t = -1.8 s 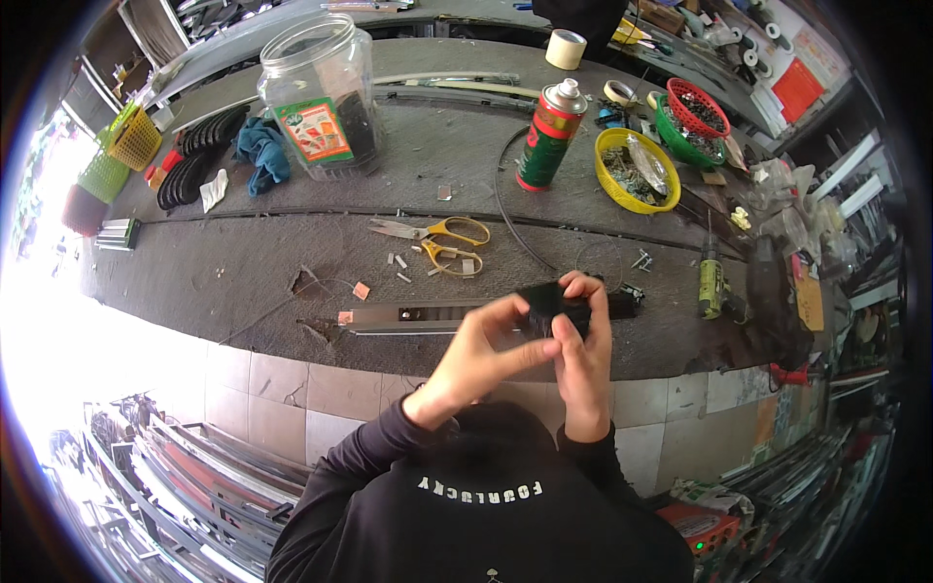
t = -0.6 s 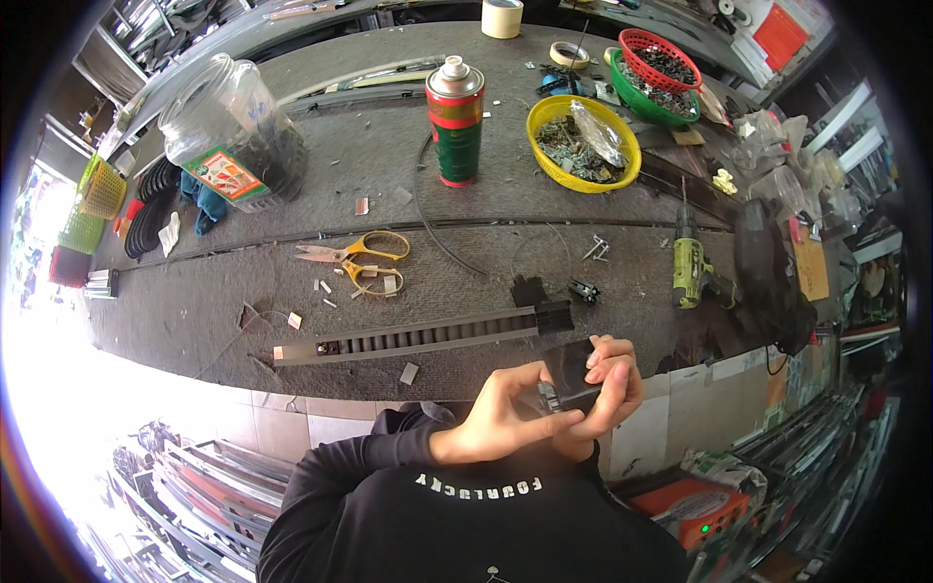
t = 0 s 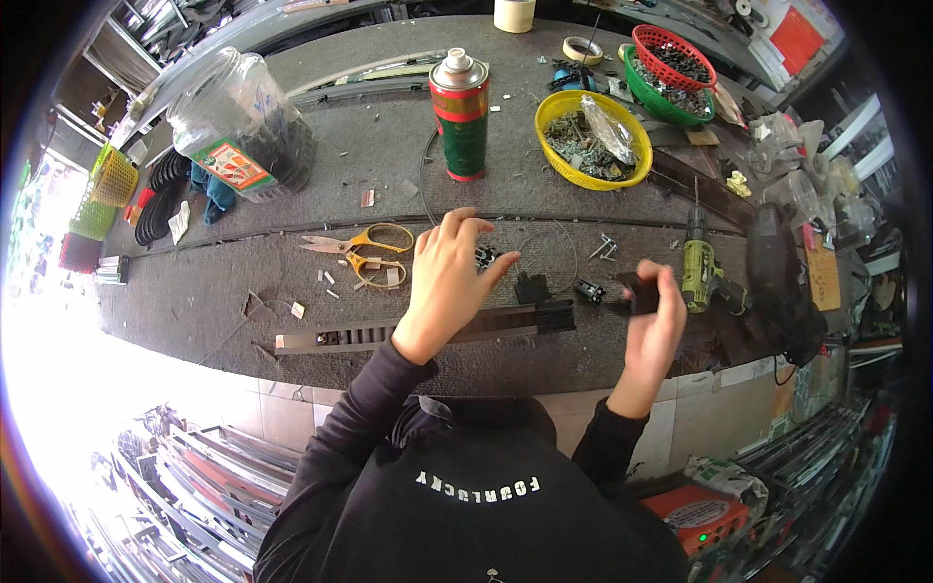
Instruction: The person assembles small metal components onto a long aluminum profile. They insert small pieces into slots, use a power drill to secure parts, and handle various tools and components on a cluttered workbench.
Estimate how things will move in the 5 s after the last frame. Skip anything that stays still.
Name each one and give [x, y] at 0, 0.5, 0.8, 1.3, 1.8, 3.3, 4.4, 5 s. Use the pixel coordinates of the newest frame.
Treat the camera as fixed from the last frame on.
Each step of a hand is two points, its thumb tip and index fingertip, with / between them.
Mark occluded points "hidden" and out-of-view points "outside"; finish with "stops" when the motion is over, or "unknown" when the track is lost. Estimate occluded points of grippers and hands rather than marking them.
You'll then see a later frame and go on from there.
long aluminum profile: [452, 328] [452, 328] [452, 328] [440, 314] [406, 367] [409, 336] [355, 447] [333, 363]
black plastic end cap: [641, 294] [550, 220] [542, 218] stops
small black plastic insert: [485, 257] [506, 235] stops
left hand: [507, 254]/[486, 234] [276, 315]/[269, 313] [367, 334]/[336, 293] [388, 347]/[370, 319] [335, 366]/[336, 335] [340, 355]/[259, 306] [290, 484]/[350, 414] [291, 378]/[350, 343]
right hand: [667, 271]/[644, 273] [539, 224]/[547, 196] [560, 243]/[562, 227] [575, 324]/[565, 302] [518, 418]/[552, 348] [530, 360]/[540, 322] [614, 392]/[459, 323] [673, 406]/[663, 416]

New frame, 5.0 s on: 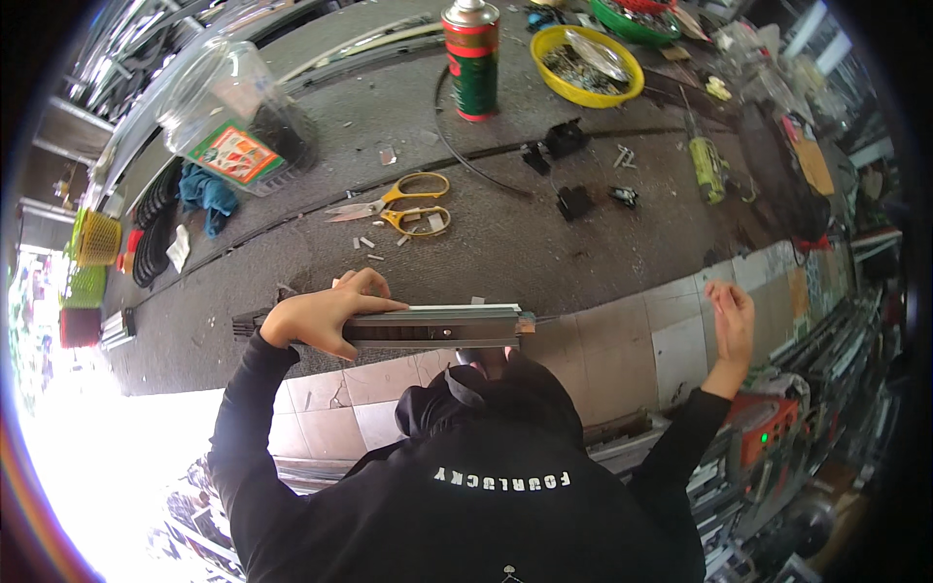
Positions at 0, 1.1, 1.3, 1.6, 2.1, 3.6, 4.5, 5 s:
long aluminum profile: [394, 328] [445, 292] [445, 292] [445, 292] [445, 292] [445, 292] [445, 292] [412, 304]
black plastic end cap: [564, 140] [565, 119] [541, 149] [485, 246] [543, 264] [568, 275] [575, 289] [574, 309]
left hand: [349, 359]/[404, 304] [582, 130]/[553, 104] [549, 135]/[512, 99] [455, 243]/[456, 208] [552, 287]/[544, 244] [571, 314]/[576, 249] [586, 329]/[594, 250] [487, 342]/[492, 285]
right hand: [724, 289]/[716, 302] [522, 325]/[527, 313] [543, 322]/[544, 319] [592, 283]/[591, 293] [617, 320]/[617, 313] [591, 271]/[605, 262] [599, 282]/[597, 254] [565, 333]/[568, 288]

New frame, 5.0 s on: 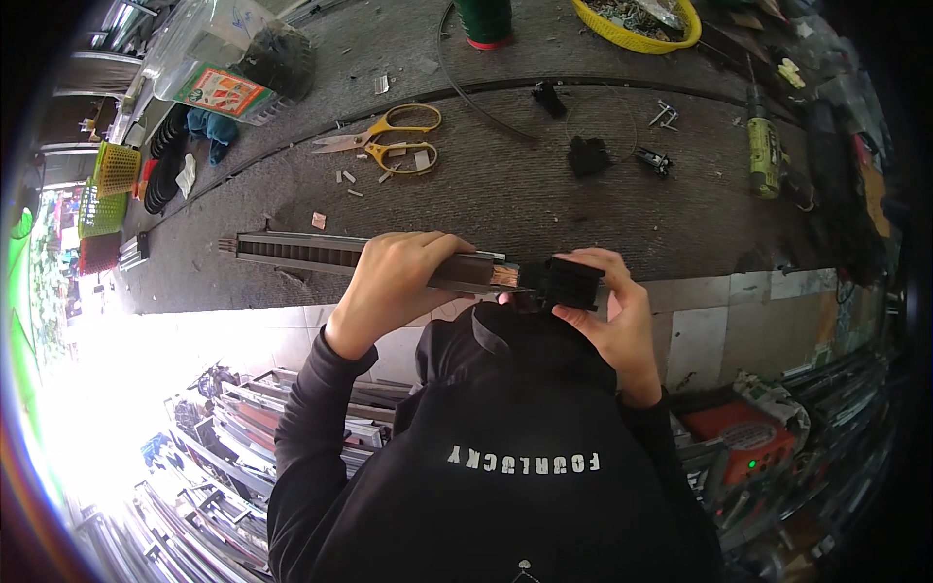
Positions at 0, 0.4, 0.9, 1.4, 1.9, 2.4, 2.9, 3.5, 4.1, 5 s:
long aluminum profile: [353, 258] [353, 256] [345, 259] [347, 259] [346, 261] [340, 259] [323, 260] [413, 206] [439, 206] [388, 219]
black plastic end cap: [566, 284] [536, 284] [535, 285] [531, 293] [526, 290] [508, 279] [525, 274] [551, 190] [570, 191] [557, 192]
yellow-handled scissors: [382, 141] [382, 141] [382, 141] [382, 141] [382, 141] [382, 141] [382, 140] [741, 245] [608, 246] [431, 104]
left hand: [458, 302]/[471, 240] [456, 285]/[462, 253] [450, 294]/[460, 257] [457, 298]/[466, 259] [466, 295]/[465, 257] [463, 299]/[467, 255] [420, 277]/[429, 241] [446, 221]/[433, 184] [460, 219]/[449, 181] [405, 224]/[405, 186]
right hand: [547, 310]/[561, 259] [520, 304]/[531, 261] [520, 306]/[530, 262] [536, 307]/[532, 265] [619, 273]/[517, 214] [544, 247]/[494, 204] [413, 146]/[413, 126] [671, 249]/[637, 237] [626, 261]/[609, 285] [445, 117]/[457, 90]

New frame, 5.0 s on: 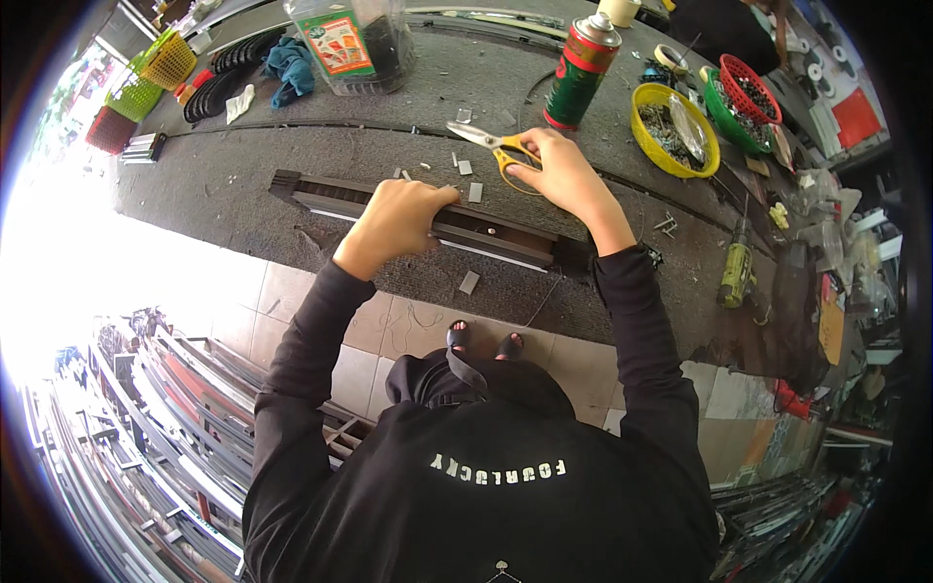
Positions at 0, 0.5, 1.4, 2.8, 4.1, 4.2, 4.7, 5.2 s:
long aluminum profile: [442, 223] [423, 271] [432, 258] [403, 236] [409, 241] stops
black plastic end cap: [571, 257] [537, 299] [555, 319] [545, 324] [536, 262] stops
green cordless drill: [738, 271] [738, 271] [738, 271] [738, 271] [738, 271] [732, 275] [725, 279] [750, 388]
left hand: [437, 238]/[452, 206] [447, 311]/[450, 242] [432, 288]/[456, 218] [454, 294]/[473, 232] [446, 268]/[461, 214] [509, 274]/[529, 229] [656, 225]/[655, 223] [655, 221]/[652, 213]
right hand: [511, 165]/[526, 149] [518, 326]/[527, 255] [522, 277]/[522, 269] [529, 294]/[534, 257] [730, 275]/[732, 265] [744, 308]/[752, 287] [737, 309]/[747, 271] [720, 392]/[712, 370]

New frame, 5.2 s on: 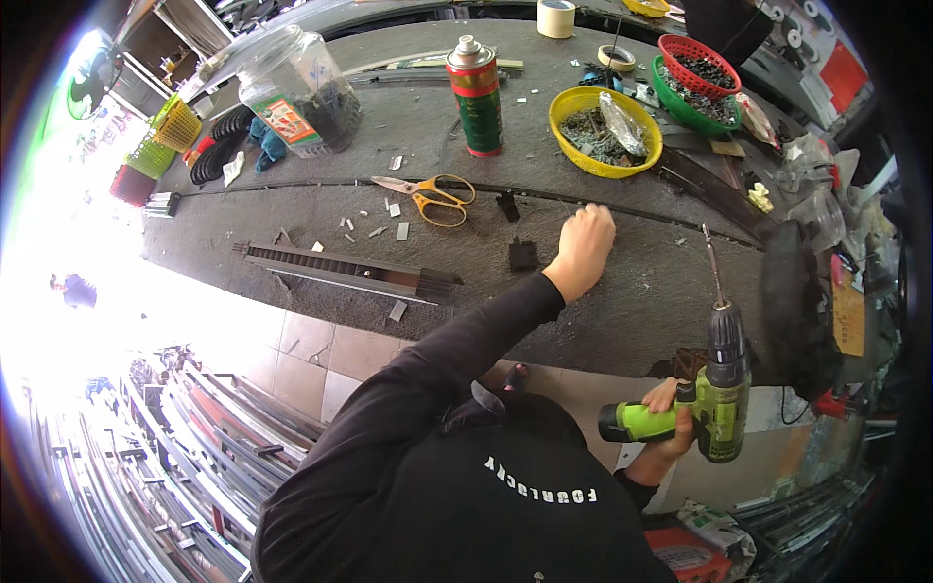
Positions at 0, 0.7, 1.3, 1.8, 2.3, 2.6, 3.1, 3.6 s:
green cordless drill: [719, 404] [643, 406] [611, 382] [598, 342] [589, 339] [584, 338] [577, 333] [574, 327]
silver screw: hidden [542, 260] [456, 311] [466, 283] [463, 281] hidden hidden hidden
left hand: [602, 231]/[597, 223] [530, 250]/[545, 240] [498, 336]/[478, 299] [501, 335]/[455, 290] [488, 326]/[458, 285] [484, 328]/[451, 288] [381, 306]/[392, 268] [377, 301]/[399, 277]
right hand: [678, 411]/[672, 385] [595, 420]/[597, 404] [586, 417]/[577, 390] [580, 376]/[555, 359] [569, 369]/[548, 360] [565, 367]/[543, 356] [558, 363]/[537, 355] [557, 360]/[539, 363]

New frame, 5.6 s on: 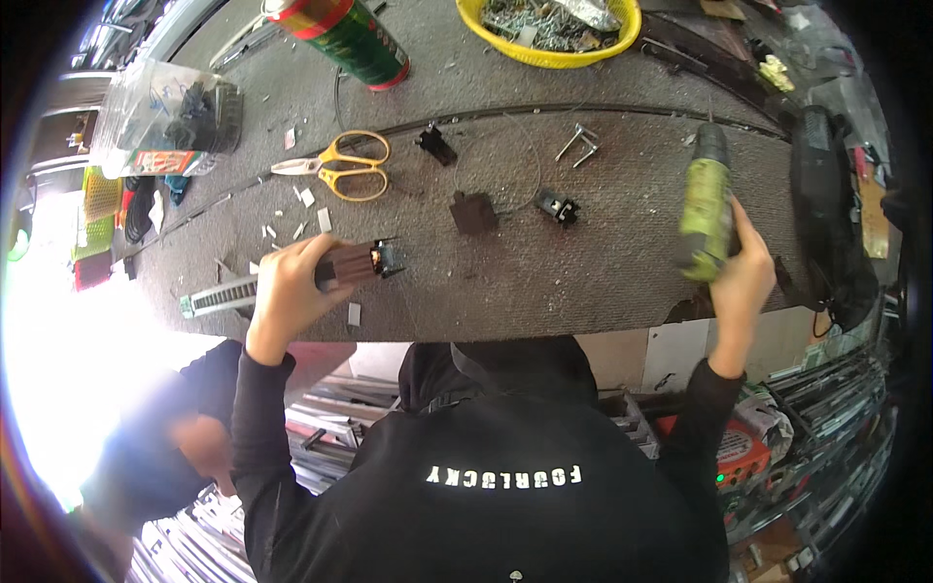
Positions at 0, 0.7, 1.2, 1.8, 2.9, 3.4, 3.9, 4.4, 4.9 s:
long aluminum profile: [262, 289] [253, 288] [259, 291] [318, 276] [330, 269] [329, 267] [324, 263] [325, 280] [301, 305]
black plastic end cap: [364, 261] [361, 274] [369, 275] [367, 270] [367, 267] [364, 265] [362, 260] [360, 271] [354, 298]
green cordless drill: [706, 216] [698, 205] [698, 205] [698, 205] [698, 205] [698, 205] [698, 205] [699, 218] [715, 361]
silver screw: hidden hidden [720, 66] [702, 65] [702, 64] [704, 64] [710, 63] [614, 122] [436, 253]
left hand: [345, 282]/[339, 248] [350, 301]/[339, 265] [353, 296]/[338, 265] [336, 287]/[314, 254] [340, 275]/[327, 233] [339, 279]/[324, 228] [339, 275]/[318, 227] [350, 285]/[349, 258] [345, 307]/[344, 271]
right hand: [718, 244]/[727, 203] [579, 143]/[573, 137] [714, 60]/[708, 65] [687, 62]/[678, 72] [685, 70]/[674, 94] [682, 79]/[674, 110] [677, 279]/[700, 194] [694, 252]/[719, 198] [687, 394]/[646, 359]

